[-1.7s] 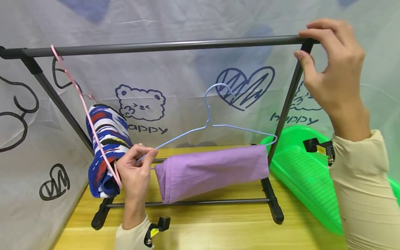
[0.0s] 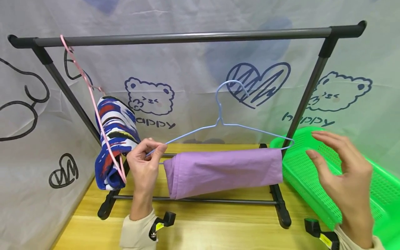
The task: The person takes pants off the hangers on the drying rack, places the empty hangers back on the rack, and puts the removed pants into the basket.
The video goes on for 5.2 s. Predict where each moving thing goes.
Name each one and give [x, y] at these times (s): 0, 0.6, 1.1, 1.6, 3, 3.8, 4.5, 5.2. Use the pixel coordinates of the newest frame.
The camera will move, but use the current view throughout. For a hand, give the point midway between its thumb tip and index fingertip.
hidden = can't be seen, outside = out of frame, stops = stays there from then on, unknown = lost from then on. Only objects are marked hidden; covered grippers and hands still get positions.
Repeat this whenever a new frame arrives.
light blue hanger: [220, 123] [223, 123] [231, 130] [234, 133] [236, 132] [231, 130] [234, 129] [242, 136]
left hand: [165, 145] [167, 145] [171, 147] [174, 147] [177, 149] [173, 146] [178, 148] [185, 152]
right hand: [303, 142] [269, 158] [254, 162] [252, 166] [257, 160] [248, 165] [251, 157] [252, 154]

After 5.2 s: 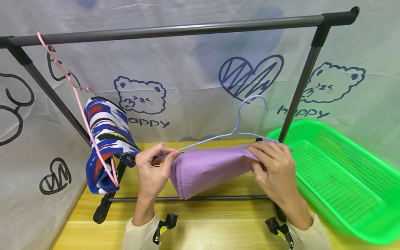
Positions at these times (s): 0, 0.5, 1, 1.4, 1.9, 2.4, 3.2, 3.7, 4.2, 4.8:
light blue hanger: [236, 132] [241, 134] [238, 132] [233, 126] [231, 124] [226, 121] [216, 121] [202, 111] [192, 92] [170, 72]
folded purple pants: [219, 168] [222, 164] [218, 164] [216, 164] [217, 164] [217, 164] [245, 163] [264, 170] [260, 172] [255, 175]
left hand: [179, 151] [183, 152] [181, 150] [177, 147] [176, 147] [175, 146] [166, 145] [157, 144] [152, 141] [147, 136]
right hand: [247, 150] [253, 149] [250, 151] [247, 152] [247, 151] [247, 153] [284, 144] [302, 141] [288, 143] [284, 144]

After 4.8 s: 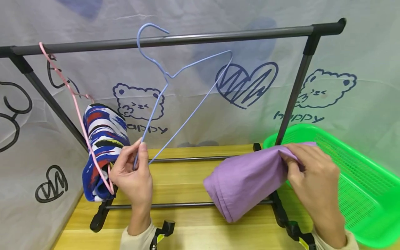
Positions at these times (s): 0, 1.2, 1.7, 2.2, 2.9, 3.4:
light blue hanger: [169, 78] [175, 87] stops
folded purple pants: [253, 179] [248, 183] [244, 184] [244, 185] stops
left hand: [146, 142] [145, 141] [168, 158] [211, 161] [225, 180] [224, 183]
right hand: [280, 148] [279, 151] [274, 152] [272, 152] [266, 155] [259, 160]

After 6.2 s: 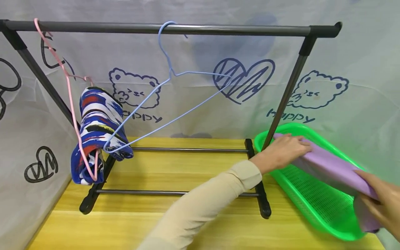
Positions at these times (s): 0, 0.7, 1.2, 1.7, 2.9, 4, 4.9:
folded purple pants: [331, 169] [319, 164] [303, 174] [307, 172] [314, 179] stops
left hand: [298, 151] [282, 158] unknown
right hand: [349, 175] [320, 179] [301, 194] [298, 192] [305, 165] [271, 74] [264, 32]

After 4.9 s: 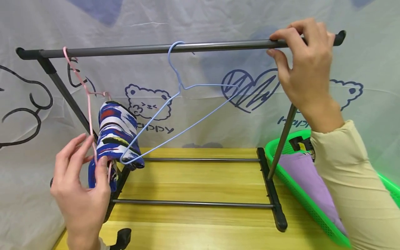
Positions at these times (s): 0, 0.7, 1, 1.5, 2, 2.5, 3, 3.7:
pink hanger: [88, 92] [81, 92] [79, 93] [80, 92] [78, 91] [76, 89] [60, 81] [72, 95]
blue, white and red patterned pants: [117, 141] [112, 142] [111, 143] [114, 140] [111, 141] [110, 139] [103, 131] [105, 141]
left hand: [103, 146] [59, 146] [49, 150] [51, 145] [40, 143] [35, 140] [20, 140] [30, 150]

